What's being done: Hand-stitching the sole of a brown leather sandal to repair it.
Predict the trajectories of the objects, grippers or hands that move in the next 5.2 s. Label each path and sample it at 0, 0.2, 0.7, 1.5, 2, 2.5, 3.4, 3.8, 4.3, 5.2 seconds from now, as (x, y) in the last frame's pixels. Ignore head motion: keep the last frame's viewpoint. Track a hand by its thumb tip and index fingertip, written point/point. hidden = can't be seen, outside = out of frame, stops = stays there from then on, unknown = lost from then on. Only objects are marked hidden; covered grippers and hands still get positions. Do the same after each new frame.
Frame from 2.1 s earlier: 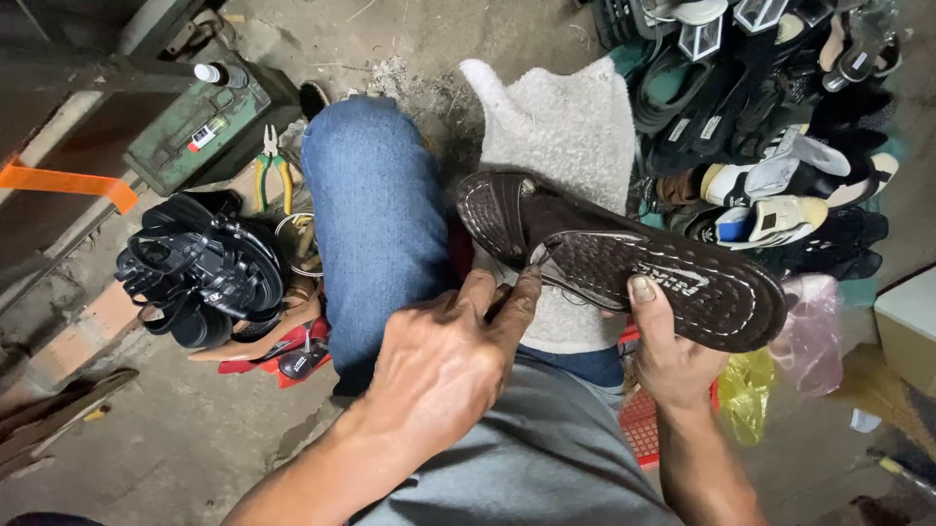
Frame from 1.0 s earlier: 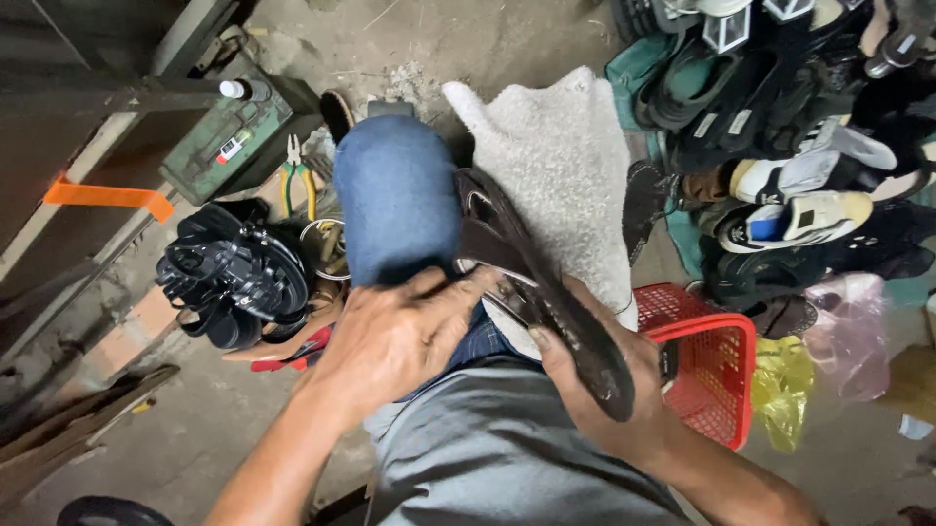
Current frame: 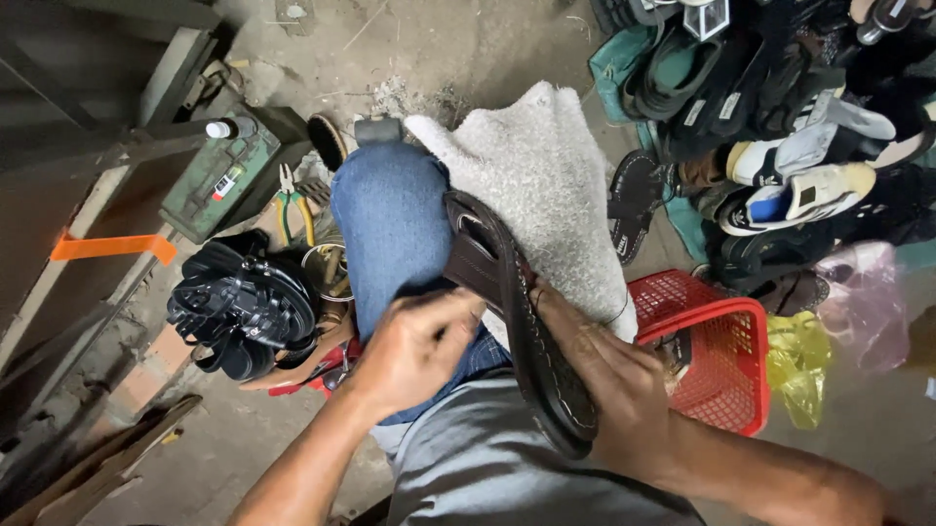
brown leather sandal: (519, 316) (519, 313) (518, 312) (446, 336) (415, 323) (437, 319) (426, 312) (418, 293) (462, 291) (449, 304)
wooden-handled stitching awl: (446, 329) (445, 319) (428, 320) (399, 322) (401, 319) (403, 315) (375, 317) (350, 311) (402, 319) (391, 316)
left hand: (467, 323)/(490, 309) (470, 317)/(490, 305) (470, 315)/(493, 291) (419, 321)/(402, 309) (416, 312)/(383, 233) (426, 307)/(400, 222) (415, 304)/(374, 282) (362, 319)/(371, 297) (396, 332)/(385, 301) (408, 315)/(396, 320)
right hand: (551, 370)/(538, 302) (550, 380)/(541, 303) (548, 380)/(542, 301) (502, 395)/(492, 327) (503, 291)/(502, 272) (497, 296)/(471, 276) (512, 295)/(476, 286) (389, 476)/(406, 323) (492, 402)/(493, 314) (447, 431)/(460, 340)

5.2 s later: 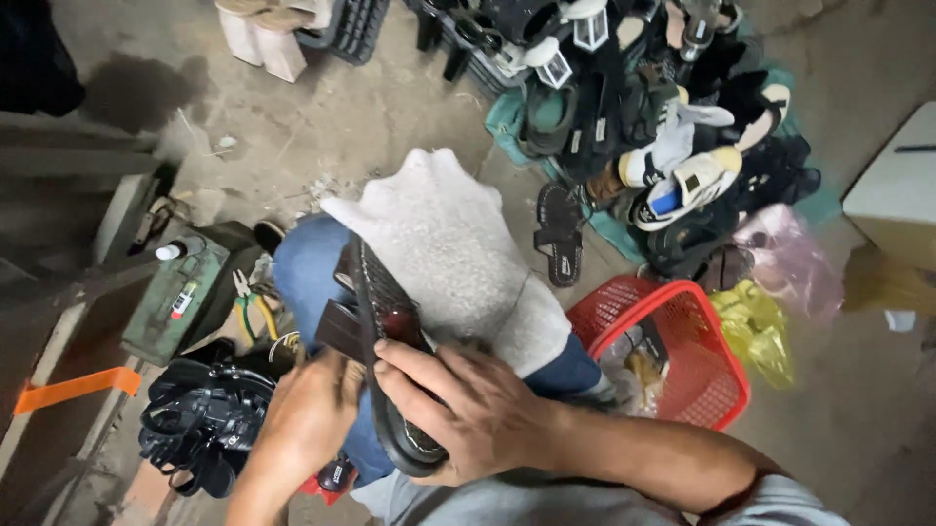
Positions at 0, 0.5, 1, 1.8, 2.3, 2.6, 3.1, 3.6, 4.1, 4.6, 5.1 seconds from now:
brown leather sandal: (380, 343) (376, 347) (365, 352) (390, 340) (395, 336) (394, 333) (394, 329) (396, 326) (398, 328) (398, 325) (414, 316)
wooden-handled stitching awl: (342, 376) (308, 390) (305, 404) (340, 377) (358, 368) (359, 362) (375, 373) (351, 384) (342, 379) (348, 360) (331, 389)
left hand: (357, 369)/(350, 379) (348, 391)/(302, 424) (331, 400)/(311, 423) (344, 383)/(356, 413) (365, 378)/(369, 418) (368, 372)/(373, 411) (379, 385)/(374, 428) (354, 396)/(355, 429) (344, 391)/(344, 410) (361, 369)/(349, 411) (360, 361)/(354, 339)
right hand: (394, 454)/(378, 365) (395, 449)/(374, 362) (455, 368)/(431, 360) (420, 396)/(401, 320) (416, 393)/(397, 319) (417, 391)/(391, 319) (419, 388)/(391, 315) (437, 388)/(395, 324) (438, 392)/(405, 320) (438, 389)/(411, 317) (458, 355)/(432, 297)

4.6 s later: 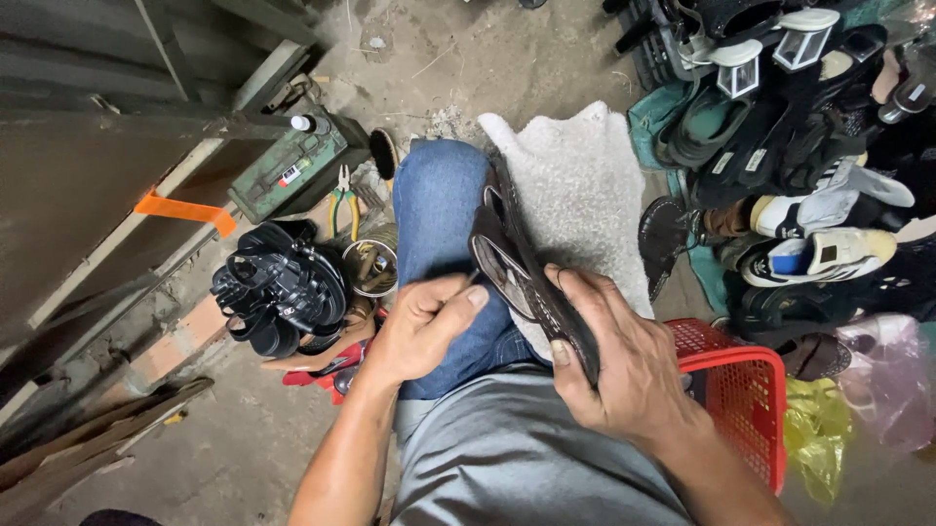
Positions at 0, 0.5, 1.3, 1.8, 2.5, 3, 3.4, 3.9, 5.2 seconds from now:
brown leather sandal: (528, 273) (544, 272) (591, 242) (586, 242) (569, 231) (572, 243) (572, 244) (567, 238) (569, 229)
wooden-handled stitching awl: (467, 285) (460, 302) (510, 276) (486, 263) (469, 264) (456, 269) (479, 263) (472, 253) (507, 261)
left hand: (475, 299)/(449, 331) (497, 288)/(500, 267) (533, 257)/(548, 250) (516, 258)/(524, 257) (501, 257)/(506, 221) (493, 250)/(501, 233) (512, 247)/(514, 240) (513, 248)/(513, 239) (527, 240)/(551, 206)
right hand: (559, 346)/(561, 269) (589, 324)/(584, 260) (701, 261)/(671, 282) (678, 261)/(707, 211) (558, 283)/(574, 203) (568, 279)/(561, 265) (555, 275)/(556, 267) (538, 258)/(552, 257) (545, 242)/(537, 233)

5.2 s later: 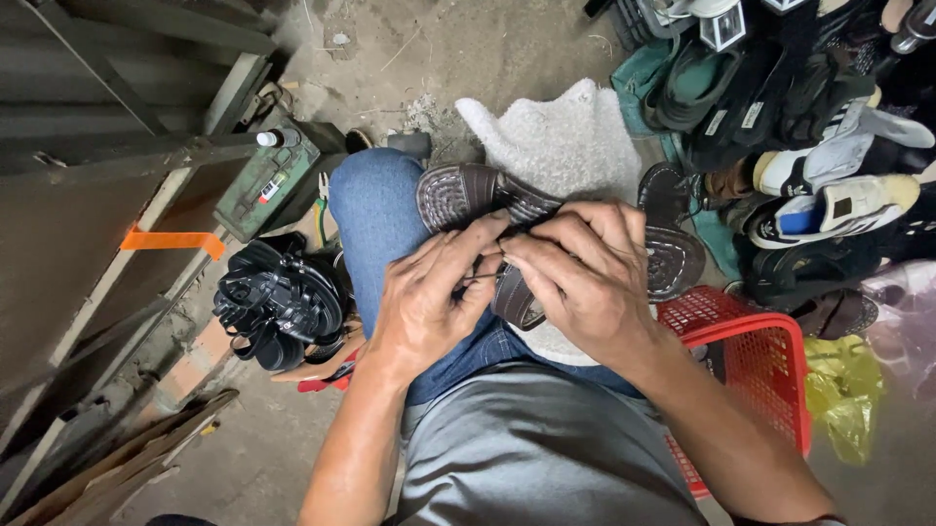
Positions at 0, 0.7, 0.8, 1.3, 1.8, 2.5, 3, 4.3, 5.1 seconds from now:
brown leather sandal: (544, 226) (547, 224) (548, 226) (548, 234) (548, 241) (548, 243) (545, 243) (547, 248) (565, 249)
wooden-handled stitching awl: (468, 279) (454, 266) (444, 255) (447, 259) (461, 239) (499, 282) (477, 304) (475, 285) (481, 287)
left hand: (490, 252)/(506, 217) (509, 251)/(518, 244) (488, 251)/(496, 242) (492, 253)/(500, 241) (506, 225)/(521, 221) (499, 265)/(474, 266) (485, 256)/(497, 278) (492, 280)/(474, 266) (488, 281)/(491, 260)
right hand: (510, 251)/(502, 242) (526, 237)/(519, 236) (521, 244)/(529, 231) (520, 288)/(548, 238) (520, 287)/(540, 232) (519, 287)/(541, 228) (513, 284)/(546, 212) (500, 302)/(539, 211) (630, 279)/(726, 191)

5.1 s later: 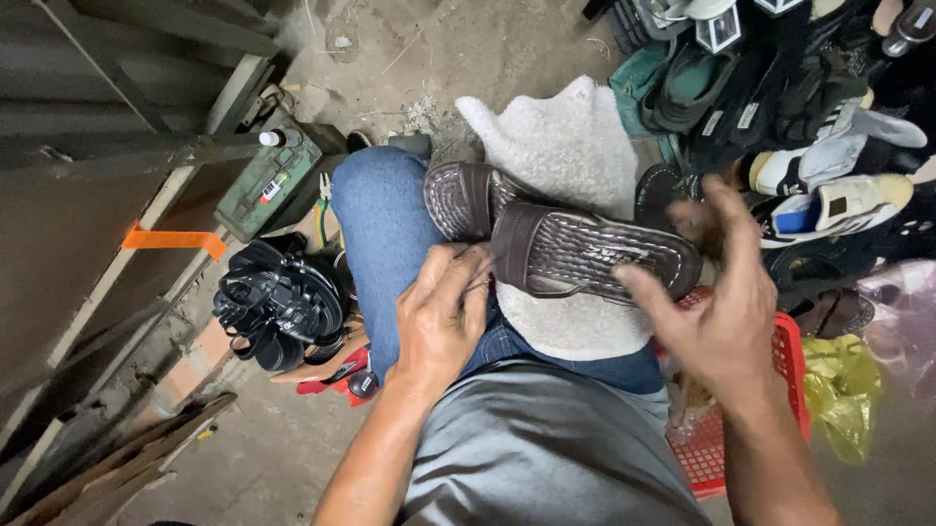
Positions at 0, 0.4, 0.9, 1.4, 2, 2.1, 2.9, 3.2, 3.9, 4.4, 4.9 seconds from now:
brown leather sandal: (559, 243) (551, 261) (555, 273) (558, 275) (560, 281) (564, 280) (533, 313) (494, 301) (508, 307) (469, 312) (469, 312)
wooden-handled stitching awl: (475, 279) (445, 288) (441, 293) (447, 281) (452, 297) (456, 299) (431, 284) (441, 286) (419, 315) (390, 324) (408, 343)
left hand: (483, 273)/(486, 251) (467, 270)/(472, 245) (461, 290)/(470, 285) (482, 277)/(489, 264) (469, 295)/(485, 279) (478, 296)/(495, 270) (461, 290)/(470, 283) (461, 293)/(462, 302) (449, 311)/(465, 305) (412, 332)/(422, 326) (426, 334)/(441, 314)
right hand: (622, 270)/(714, 182) (608, 301)/(637, 253) (618, 306)/(651, 264) (619, 317)/(651, 278) (626, 315)/(659, 281) (629, 317)/(663, 279) (539, 458)/(605, 266) (587, 512)/(541, 480) (518, 316)/(514, 303) (653, 325)/(668, 356) (503, 458)/(510, 325)

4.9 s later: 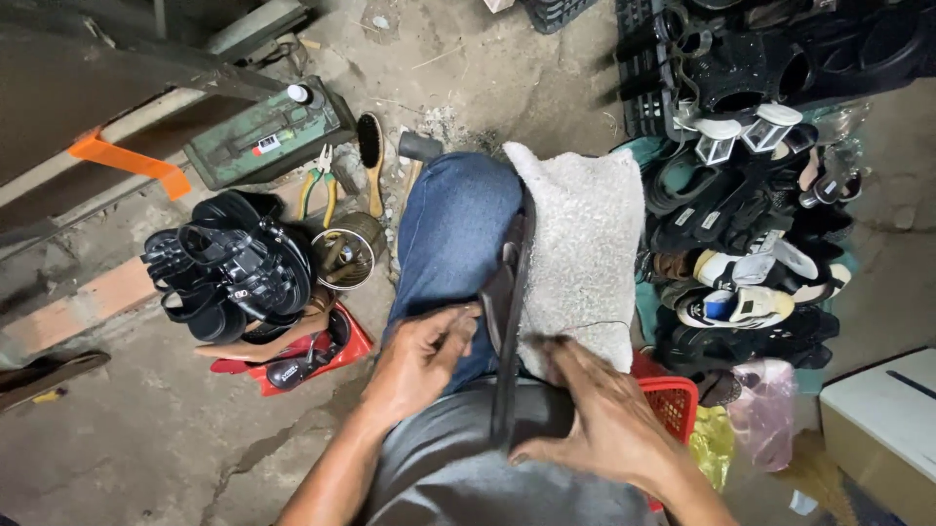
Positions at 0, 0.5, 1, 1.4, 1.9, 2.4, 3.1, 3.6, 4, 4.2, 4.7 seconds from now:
brown leather sandal: (510, 314) (558, 316) (590, 297) (586, 312) (622, 305) (606, 304) (637, 283) (633, 279) (657, 265) (662, 258) (671, 255)
wooden-handled stitching awl: (442, 336) (492, 335) (499, 322) (518, 320) (511, 311) (540, 338) (561, 316) (553, 311) (538, 261) (517, 276) (501, 301)
left hand: (465, 330)/(478, 314) (507, 338)/(527, 310) (516, 320)/(531, 300) (580, 337)/(532, 246) (557, 330)/(531, 262) (543, 359)/(573, 315) (551, 346)/(552, 319) (542, 331)/(542, 309) (566, 279)/(562, 256) (559, 293)/(558, 268) (550, 310)/(545, 272)
right hand: (515, 464)/(539, 338) (569, 460)/(616, 440) (654, 375)/(642, 377) (612, 379)/(628, 319) (669, 358)/(664, 300) (651, 368)/(647, 309) (732, 298)/(717, 294) (709, 300)/(693, 307) (744, 257)/(722, 280) (782, 284)/(732, 238) (653, 327)/(703, 292)

